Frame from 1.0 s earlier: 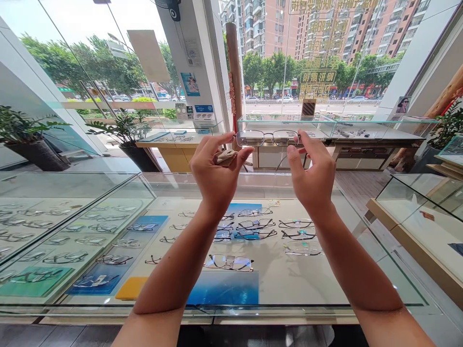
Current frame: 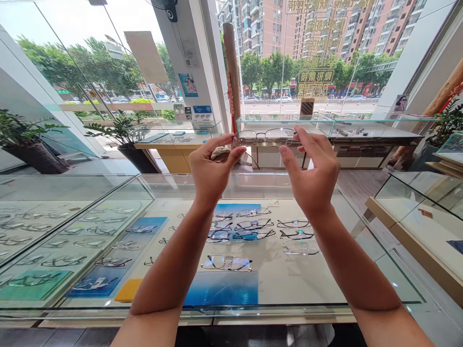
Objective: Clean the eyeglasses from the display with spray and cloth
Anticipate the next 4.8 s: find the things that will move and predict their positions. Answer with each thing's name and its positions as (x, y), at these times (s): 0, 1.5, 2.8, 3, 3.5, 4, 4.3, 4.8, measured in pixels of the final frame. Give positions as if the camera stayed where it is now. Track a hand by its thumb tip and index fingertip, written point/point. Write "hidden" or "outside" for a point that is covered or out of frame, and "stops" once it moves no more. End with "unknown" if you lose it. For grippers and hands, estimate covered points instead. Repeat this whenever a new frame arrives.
thin metal-framed eyeglasses: (265, 136) (254, 135) (255, 142) (254, 144) (253, 144) (252, 145) (252, 147) (275, 173)
beige cleaning cloth: (221, 154) (225, 158) (225, 161) (227, 162) (229, 161) (228, 160) (226, 160) (241, 167)
left hand: (247, 147)/(235, 136) (246, 147)/(229, 129) (252, 152)/(222, 131) (253, 152)/(229, 132) (255, 152)/(232, 131) (255, 150)/(229, 132) (253, 151)/(228, 131) (274, 175)/(256, 139)
right hand: (284, 147)/(288, 126) (272, 157)/(286, 117) (296, 140)/(288, 134) (294, 140)/(284, 139) (293, 137)/(282, 137) (288, 140)/(278, 140) (285, 142)/(279, 142) (273, 164)/(273, 168)

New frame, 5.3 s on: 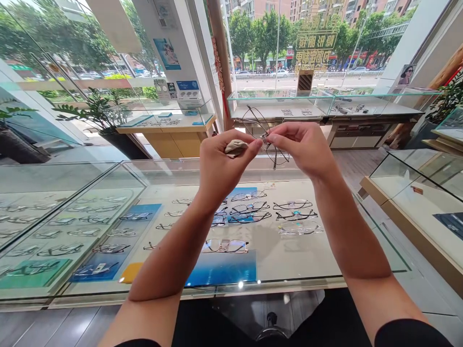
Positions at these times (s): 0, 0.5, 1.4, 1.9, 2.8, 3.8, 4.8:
thin metal-framed eyeglasses: (269, 143) (257, 126) (301, 186) (298, 193) (249, 224) (260, 211) (259, 192)
beige cleaning cloth: (236, 147) (234, 157) hidden hidden (136, 242) (138, 231) (138, 231)
left hand: (271, 143)/(258, 148) (263, 139)/(256, 143) (287, 184)/(287, 183) (284, 192)/(285, 189) (168, 206)/(157, 205) (252, 215)/(249, 217) (263, 191)/(260, 193)
right hand: (265, 136)/(267, 142) (262, 141)/(254, 145) (452, 42)/(392, 122) unknown

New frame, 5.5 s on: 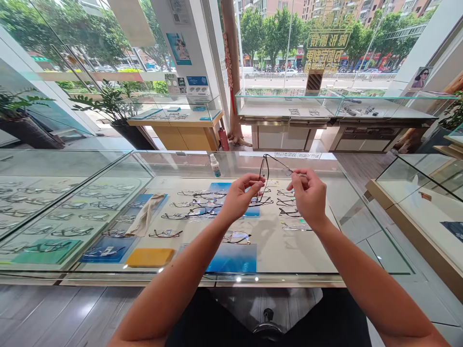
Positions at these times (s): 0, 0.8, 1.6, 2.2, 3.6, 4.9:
thin metal-framed eyeglasses: (265, 177) (268, 177) (276, 180) (272, 175) (273, 177) (287, 172)
left hand: (266, 182)/(263, 183) (267, 185)/(265, 185) (273, 191)/(269, 189) (265, 183)/(262, 182) (270, 188)/(273, 185) unknown
right hand: (292, 174)/(291, 176) (287, 180)/(288, 174) (278, 185)/(288, 163) (288, 186)/(289, 162) (268, 196)/(265, 186) (278, 188)/(272, 177)

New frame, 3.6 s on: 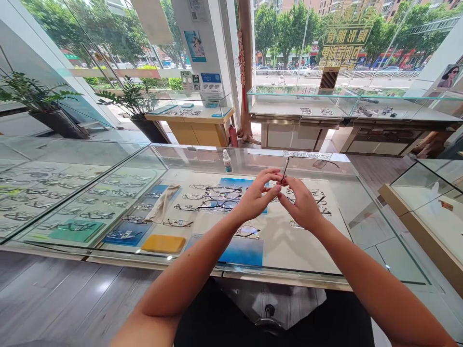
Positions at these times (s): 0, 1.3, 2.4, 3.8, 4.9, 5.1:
thin metal-framed eyeglasses: (287, 173) (300, 169) (280, 184) (292, 173) stops
beige cleaning cloth: (162, 204) (162, 204) (162, 204) (162, 204) (170, 194) (165, 201)
small white spray bottle: (227, 162) hidden (263, 184) (228, 158) (226, 169) (226, 169)
right hand: (278, 193)/(275, 183) (288, 185)/(282, 174) (282, 201)/(265, 195) (294, 180)/(280, 172) (298, 177)/(286, 170) (297, 177)/(285, 171)

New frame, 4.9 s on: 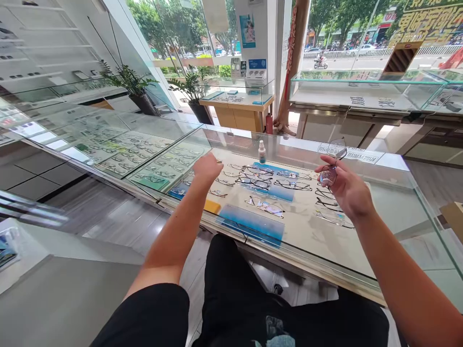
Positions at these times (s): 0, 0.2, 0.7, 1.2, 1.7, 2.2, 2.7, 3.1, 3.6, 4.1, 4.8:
thin metal-framed eyeglasses: (332, 164) (333, 164) (334, 162) (338, 162) (346, 161) (339, 165) (337, 162) (337, 160) (336, 160) (330, 161) (331, 163)
beige cleaning cloth: (217, 164) (213, 169) (202, 155) (285, 164) (330, 168) (327, 173) (326, 173) (325, 172) (324, 182) (324, 176) (327, 180)
left hand: (223, 166)/(217, 162) (215, 176)/(209, 176) (202, 140)/(200, 143) (277, 132)/(267, 143) (315, 152)/(307, 161) (318, 167)/(304, 171) (321, 166)/(307, 173) (325, 170)/(312, 170) (327, 177)/(320, 184) (330, 176)/(325, 179) (329, 179)/(326, 183)
right hand: (334, 167)/(322, 158) (333, 167)/(321, 159) (334, 167)/(321, 158) (335, 165)/(321, 158) (341, 160)/(327, 158) (336, 164)/(322, 165) (330, 166)/(316, 164) (328, 167)/(314, 162) (327, 170)/(313, 160) (325, 167)/(314, 160) (330, 165)/(319, 167)

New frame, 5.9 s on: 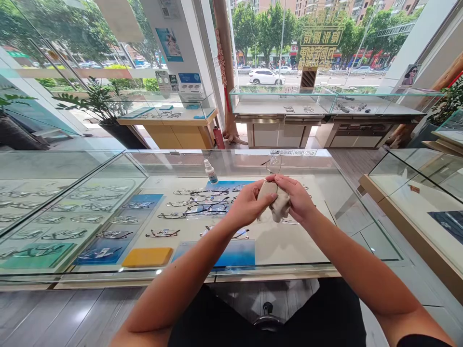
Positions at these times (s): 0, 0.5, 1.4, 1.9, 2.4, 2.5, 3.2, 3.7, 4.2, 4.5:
thin metal-framed eyeglasses: (274, 174) (275, 177) (269, 176) (266, 176) (266, 178) (264, 178) (267, 185) (268, 185) (267, 186) (267, 182)
beige cleaning cloth: (276, 200) (279, 205) (261, 193) (262, 196) (260, 193) (259, 191) (263, 186) (264, 183) (264, 182) (268, 180)
left hand: (282, 193)/(277, 194) (273, 179)/(274, 193) (260, 169)/(267, 177) (267, 175)/(268, 190) (257, 169)/(265, 176) (253, 165)/(263, 167) (263, 173)/(267, 174) (269, 180)/(266, 183) (272, 184)/(272, 179) (267, 178)/(270, 188)
right hand: (274, 177)/(268, 180) (276, 176)/(270, 180) (274, 180)/(269, 188) (271, 182)/(266, 190) (270, 183)/(265, 192) (269, 184)/(264, 194) (266, 190)/(263, 202) (266, 188)/(263, 198) (266, 191)/(263, 201) (268, 186)/(266, 197)

